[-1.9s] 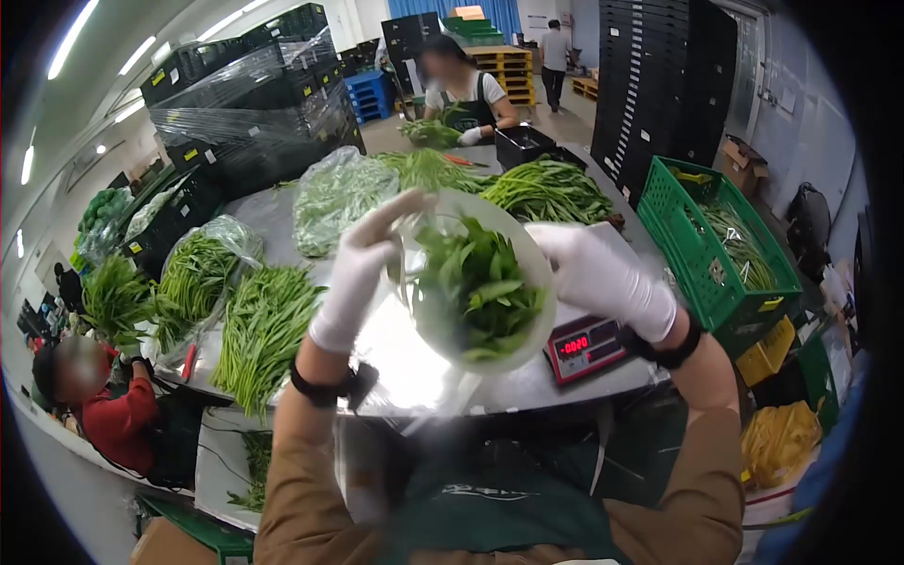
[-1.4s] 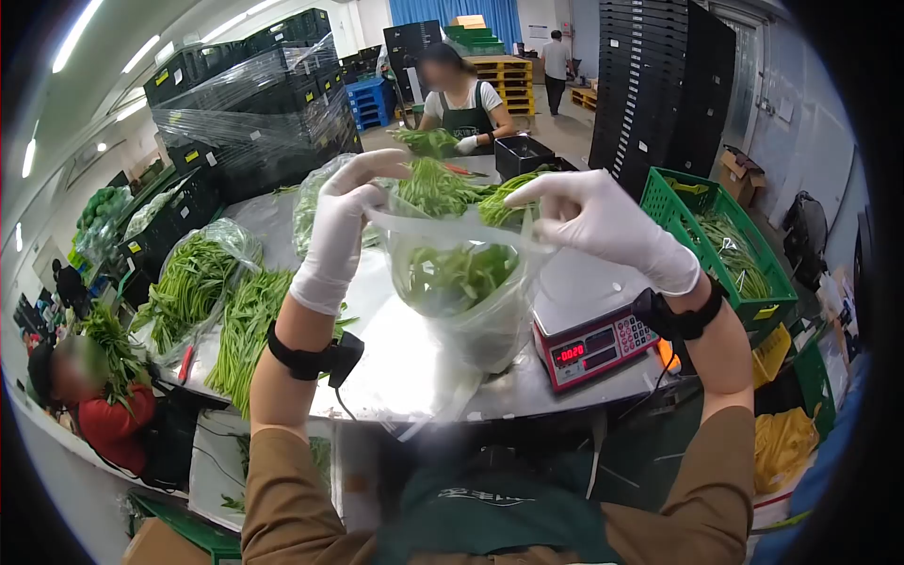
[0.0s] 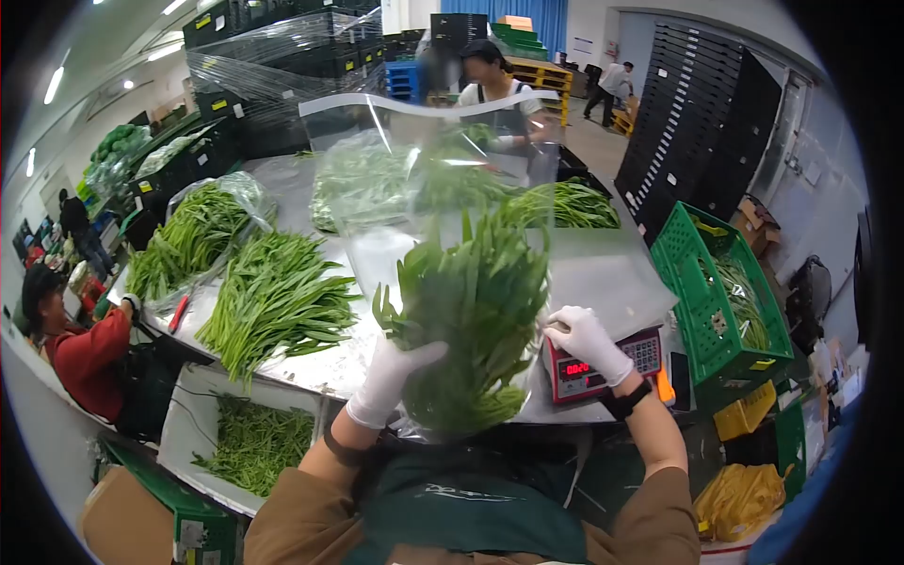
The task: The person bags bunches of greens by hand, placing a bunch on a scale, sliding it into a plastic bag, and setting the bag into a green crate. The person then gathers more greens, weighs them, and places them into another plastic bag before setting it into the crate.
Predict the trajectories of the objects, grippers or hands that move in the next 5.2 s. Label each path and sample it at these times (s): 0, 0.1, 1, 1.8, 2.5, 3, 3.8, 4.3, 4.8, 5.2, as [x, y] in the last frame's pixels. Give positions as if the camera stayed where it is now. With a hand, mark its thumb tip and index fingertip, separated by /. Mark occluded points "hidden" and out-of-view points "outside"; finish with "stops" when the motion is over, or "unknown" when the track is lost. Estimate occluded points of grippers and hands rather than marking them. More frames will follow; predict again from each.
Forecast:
clear plastic bag of greens: [459, 304] [460, 304] [645, 232] [590, 320] [590, 327] [592, 325] [583, 308] [579, 307] [575, 307] [595, 318]
thin white adhesive backing strip: hidden hidden hidden [552, 447] [623, 453] [605, 447] hidden hidden hidden [560, 451]
left hand: [440, 346]/[434, 324] [436, 353]/[433, 330] [563, 255]/[567, 221] [517, 445]/[521, 449] [532, 454]/[543, 450] [533, 439]/[547, 448] [541, 420]/[558, 429] unknown
right hand: [549, 333]/[553, 326] [555, 340]/[548, 313] [672, 265]/[667, 246] [569, 450]/[567, 442] [536, 454]/[539, 450] [738, 428]/[736, 435] [536, 451]/[531, 448] unknown

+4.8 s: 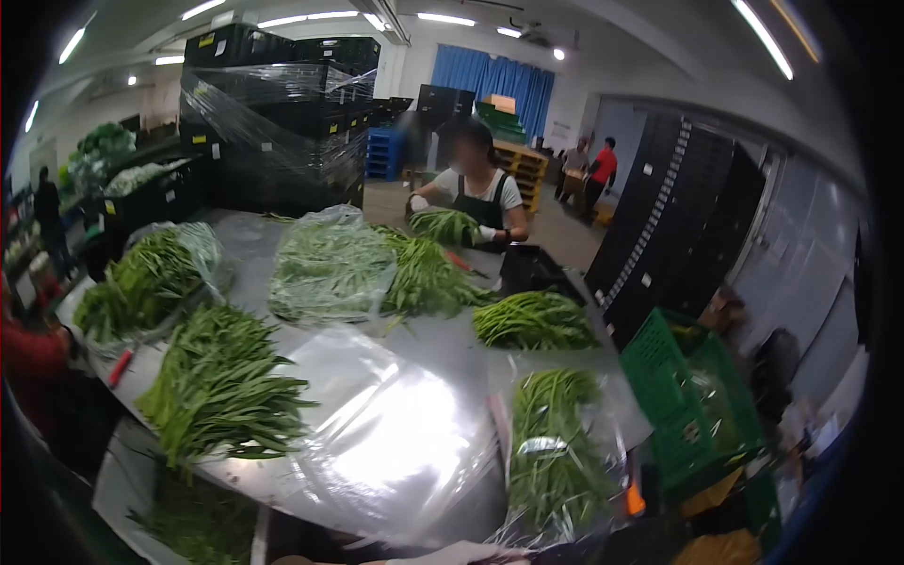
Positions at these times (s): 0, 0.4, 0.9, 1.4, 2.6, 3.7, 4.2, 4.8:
clear plastic bag of greens: [555, 452] [576, 465] [577, 473] [579, 477] [568, 461] [543, 448] [545, 434] [548, 438]
left hand: [491, 556]/[509, 557] outside outside outside/[480, 530] [490, 533]/[502, 523] [494, 491]/[487, 488] [547, 511]/[549, 469] [543, 523]/[550, 472]
right hand: outside outside outside [693, 554]/[697, 547] [610, 531]/[615, 524] [548, 496]/[561, 463] [550, 496]/[571, 460] [568, 491]/[588, 461]

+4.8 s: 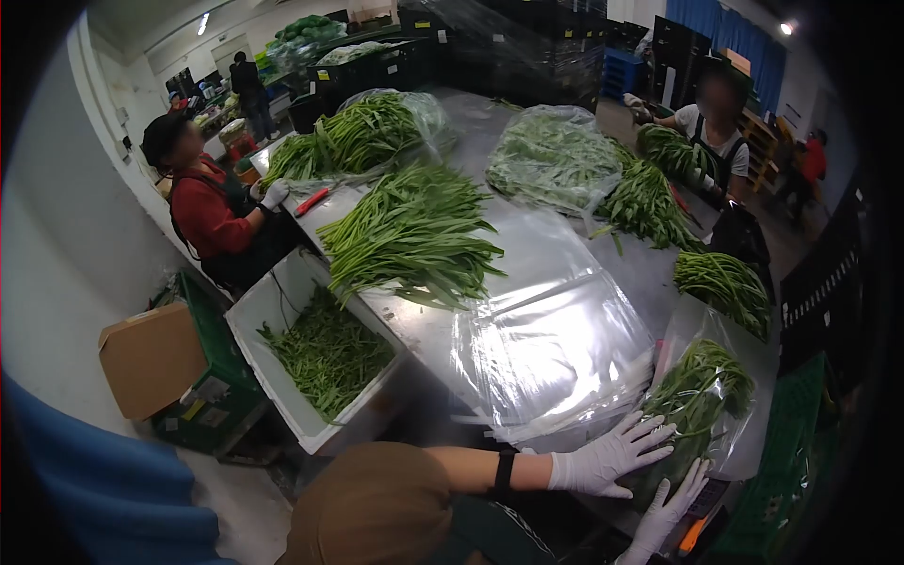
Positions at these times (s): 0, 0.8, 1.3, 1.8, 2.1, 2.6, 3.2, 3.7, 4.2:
clear plastic bag of greens: [689, 410] [710, 402] [693, 423] [677, 535] hidden hidden hidden [810, 475] [812, 461]
left hand: [627, 494]/[671, 444] [657, 414]/[682, 376] [610, 422]/[627, 392] [642, 453]/[669, 473] [615, 548]/[639, 538] [569, 530]/[593, 529] [553, 523]/[575, 525] unknown
right hand: [667, 478]/[701, 461] [717, 467]/[734, 452] [687, 479]/[741, 460] outside/[701, 555] unknown

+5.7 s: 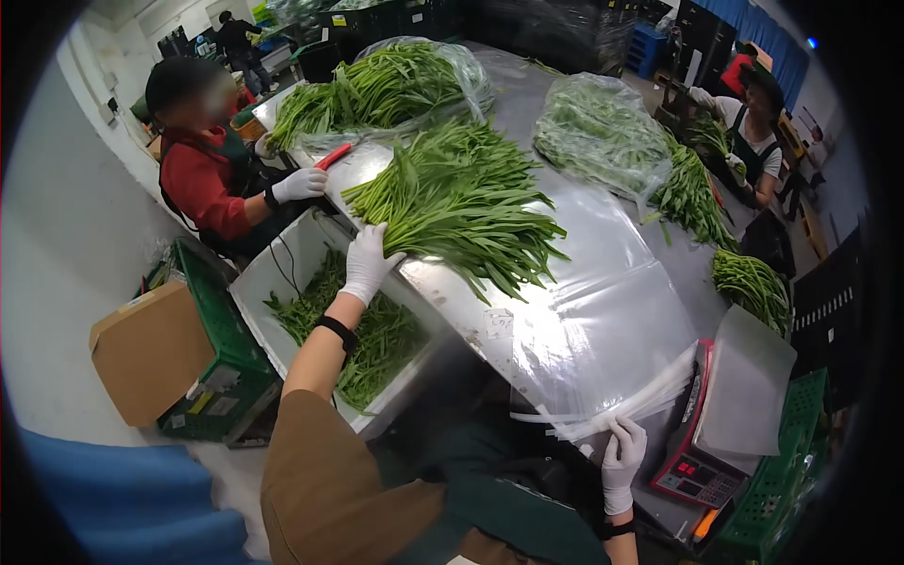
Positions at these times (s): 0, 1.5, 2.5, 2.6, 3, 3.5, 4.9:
bunch of leafy greens: [459, 233] [483, 226] [588, 339] [596, 345] [606, 333] [598, 343] [617, 337]
left hand: [402, 256]/[382, 225] [416, 251]/[404, 231] [550, 432]/[546, 386] [552, 426]/[550, 382] [540, 389]/[560, 390] [539, 383]/[559, 382] [487, 255]/[498, 243]
right hand: [614, 436]/[612, 426] [632, 433]/[631, 426] [546, 377]/[529, 365] [555, 383]/[540, 368] [572, 385]/[564, 373] [554, 396]/[552, 372] [570, 376]/[571, 362]

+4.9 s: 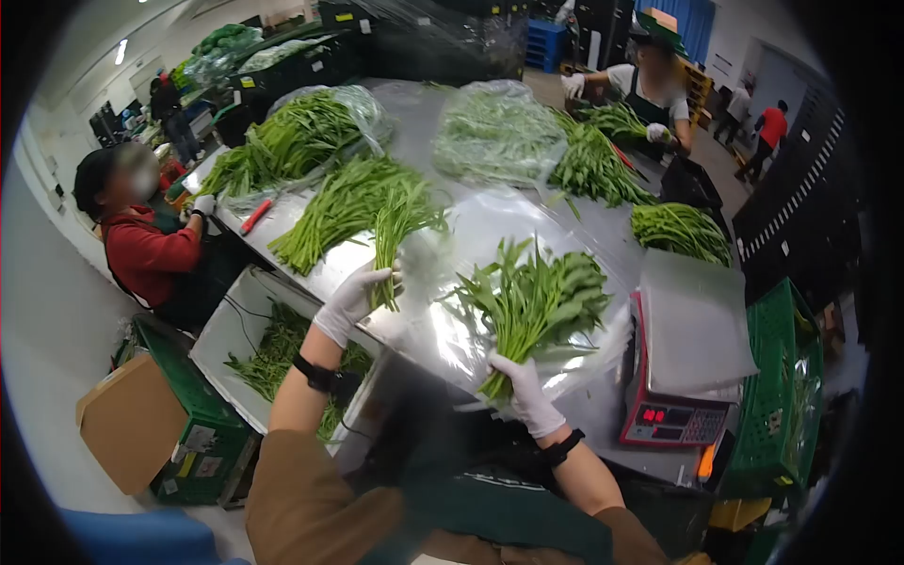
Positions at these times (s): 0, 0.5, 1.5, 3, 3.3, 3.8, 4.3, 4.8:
bunch of leafy greens: [530, 311] [497, 314] [487, 300] [532, 325] [539, 328] [550, 315] [714, 207] [722, 339]
left hand: [387, 268]/[397, 256] [485, 371]/[497, 355] [492, 392]/[494, 363] [523, 387]/[536, 379] [534, 402]/[537, 398] [518, 423]/[527, 392] [619, 340]/[649, 315] [676, 368]/[690, 341]
right hand: [493, 357]/[493, 345] [489, 367]/[485, 360] [515, 397]/[519, 368] [569, 423]/[573, 423] [705, 421]/[693, 411] [550, 414]/[529, 383] [704, 297]/[706, 282] [708, 374]/[721, 329]

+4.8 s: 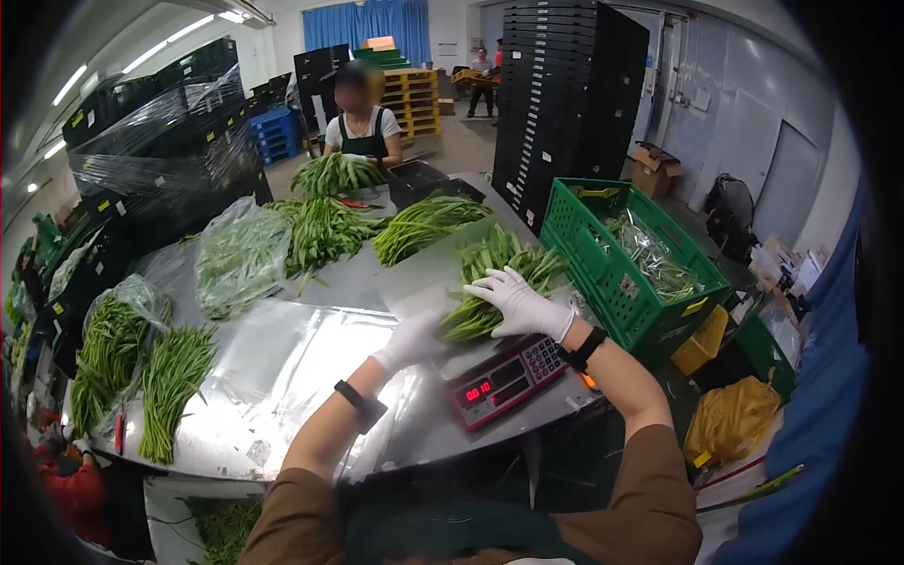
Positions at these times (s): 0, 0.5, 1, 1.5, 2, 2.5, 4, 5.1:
bunch of leafy greens: [501, 282] [488, 300] stops
left hand: [451, 346]/[451, 316] [422, 366]/[403, 319] [217, 454]/[211, 447] [170, 433]/[145, 430] [166, 436]/[159, 436] [166, 424]/[159, 425] [174, 432]/[170, 437] [165, 417]/[166, 423]
right hand: [491, 325]/[464, 286] [478, 492]/[432, 510] [321, 561]/outside [211, 523]/[154, 524] [201, 493]/[145, 479] [301, 469]/[262, 461] [394, 463]/[382, 459] [391, 468]/[379, 464]

